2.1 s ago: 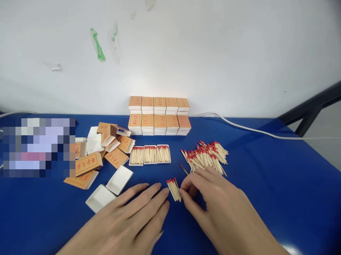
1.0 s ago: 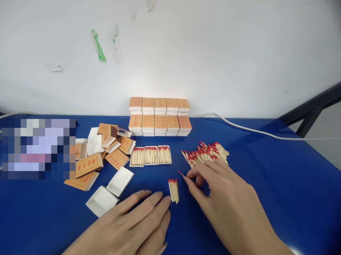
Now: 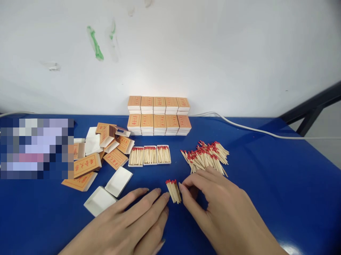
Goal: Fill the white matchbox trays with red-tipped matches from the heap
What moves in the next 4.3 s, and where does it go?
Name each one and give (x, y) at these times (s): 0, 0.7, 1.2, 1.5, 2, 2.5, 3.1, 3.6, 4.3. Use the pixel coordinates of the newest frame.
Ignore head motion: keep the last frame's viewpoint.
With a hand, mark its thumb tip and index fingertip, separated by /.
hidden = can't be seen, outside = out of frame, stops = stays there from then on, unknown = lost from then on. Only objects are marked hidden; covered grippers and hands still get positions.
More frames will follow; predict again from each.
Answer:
red-tipped match: hidden (196, 166) (179, 182) (175, 186) (180, 184) hidden hidden hidden hidden
red-tipped match: hidden hidden hidden hidden hidden hidden (184, 169) (178, 187) hidden
left hand: (166, 236)/(170, 213) (165, 236)/(167, 215) (161, 236)/(169, 217) (158, 236)/(168, 217) (154, 236)/(165, 221) (160, 238)/(167, 221) (162, 235)/(166, 220) (160, 237)/(167, 220) (162, 239)/(165, 221)
right hand: (186, 183)/(187, 198) (204, 165)/(202, 172) (187, 182)/(190, 193) (178, 183)/(186, 198) (185, 185)/(190, 197) (187, 180)/(190, 192) (197, 170)/(196, 178) (184, 185)/(189, 199) (190, 174)/(187, 178)

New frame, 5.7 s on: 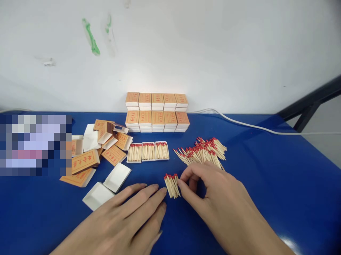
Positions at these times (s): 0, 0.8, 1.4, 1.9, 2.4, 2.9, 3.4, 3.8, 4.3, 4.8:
red-tipped match: hidden (181, 157) (176, 157) (184, 178) (184, 183) (183, 178) (183, 182) stops
red-tipped match: hidden hidden hidden hidden hidden hidden hidden (185, 160) (185, 163) (184, 180)
left hand: (159, 231)/(164, 214) (159, 234)/(166, 216) (167, 233)/(168, 216) (162, 232)/(165, 218) (161, 229)/(165, 216) (160, 233)/(166, 217) (159, 233)/(165, 219) (160, 233)/(166, 218) (159, 231)/(167, 220) (159, 236)/(166, 219)
right hand: (182, 179)/(184, 189) (192, 162)/(188, 164) (188, 159)/(185, 164) (195, 181)/(195, 188) (191, 185)/(193, 191) (190, 179)/(193, 189) (189, 177)/(191, 187) (195, 161)/(190, 163) (194, 162)/(192, 169) (194, 180)/(196, 189)

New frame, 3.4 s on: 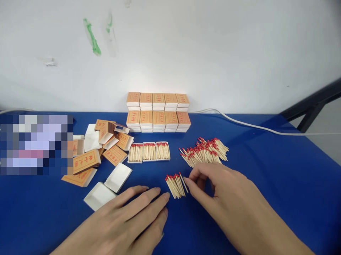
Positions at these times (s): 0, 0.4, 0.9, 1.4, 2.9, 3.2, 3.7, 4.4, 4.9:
empty white matchbox tray: (118, 177) (118, 177) (118, 177) (118, 177) (118, 177) (118, 177) (118, 177) (118, 177) (139, 178)
red-tipped match: hidden (186, 160) (186, 164) (185, 181) hidden hidden hidden hidden hidden
red-tipped match: hidden hidden hidden hidden (184, 158) (184, 159) (179, 169) stops
left hand: (160, 234)/(166, 219) (160, 234)/(167, 218) (159, 232)/(168, 221) (160, 237)/(166, 220) (141, 207)/(159, 197) (148, 204)/(160, 195) (147, 207)/(160, 198) (132, 182)/(124, 169) (131, 196)/(147, 181)
right hand: (190, 178)/(193, 188) (196, 162)/(192, 163) (196, 163)/(193, 170) (195, 180)/(197, 190) (205, 167)/(198, 173) (205, 167)/(198, 173) (203, 168)/(199, 177) (192, 180)/(193, 189) (189, 172)/(189, 177)

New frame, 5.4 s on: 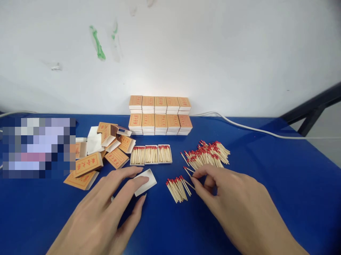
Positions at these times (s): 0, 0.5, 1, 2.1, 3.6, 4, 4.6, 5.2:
red-tipped match: (190, 170) (190, 170) (190, 170) (190, 170) (190, 170) (196, 170) (195, 174) (197, 178)
left hand: (139, 199)/(148, 177) (143, 200)/(150, 177) (143, 199)/(149, 176) (141, 194)/(146, 175) (141, 195)/(148, 177) (137, 193)/(146, 177) (138, 193)/(147, 178) (141, 189)/(148, 175)
right hand: (202, 179)/(198, 185) (205, 183)/(200, 187) (184, 182)/(183, 190) unknown

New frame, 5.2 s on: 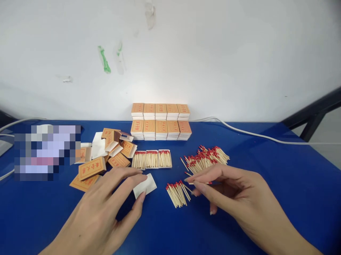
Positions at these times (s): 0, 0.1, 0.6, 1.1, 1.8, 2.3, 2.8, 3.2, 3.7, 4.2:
red-tipped match: (189, 175) (189, 175) (189, 175) (189, 175) (189, 175) (186, 178) (185, 181) hidden hidden hidden
right hand: (194, 182)/(194, 187) (194, 180)/(192, 177) (197, 185)/(186, 178) (196, 188)/(191, 194) (196, 188)/(189, 191) (197, 180)/(195, 186) (195, 185)/(196, 197) (193, 179)/(192, 186) (201, 173)/(195, 175) (203, 175)/(199, 183)

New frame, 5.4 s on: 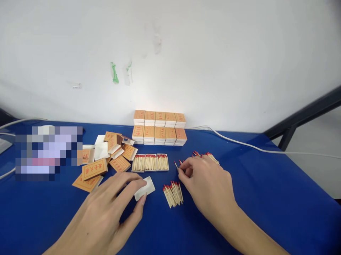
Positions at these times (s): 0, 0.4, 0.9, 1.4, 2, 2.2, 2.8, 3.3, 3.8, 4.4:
red-tipped match: (177, 167) (176, 189) hidden hidden hidden hidden hidden hidden hidden hidden
red-tipped match: hidden hidden hidden (182, 169) (180, 178) (177, 187) hidden hidden hidden hidden
right hand: (186, 168)/(184, 175) (184, 192)/(182, 198) (195, 170)/(195, 175) (193, 168)/(194, 178) (183, 179)/(186, 186) (179, 185)/(182, 192) (189, 183)/(193, 190) (191, 182)/(194, 190) (191, 185)/(196, 191) (187, 185)/(190, 192)

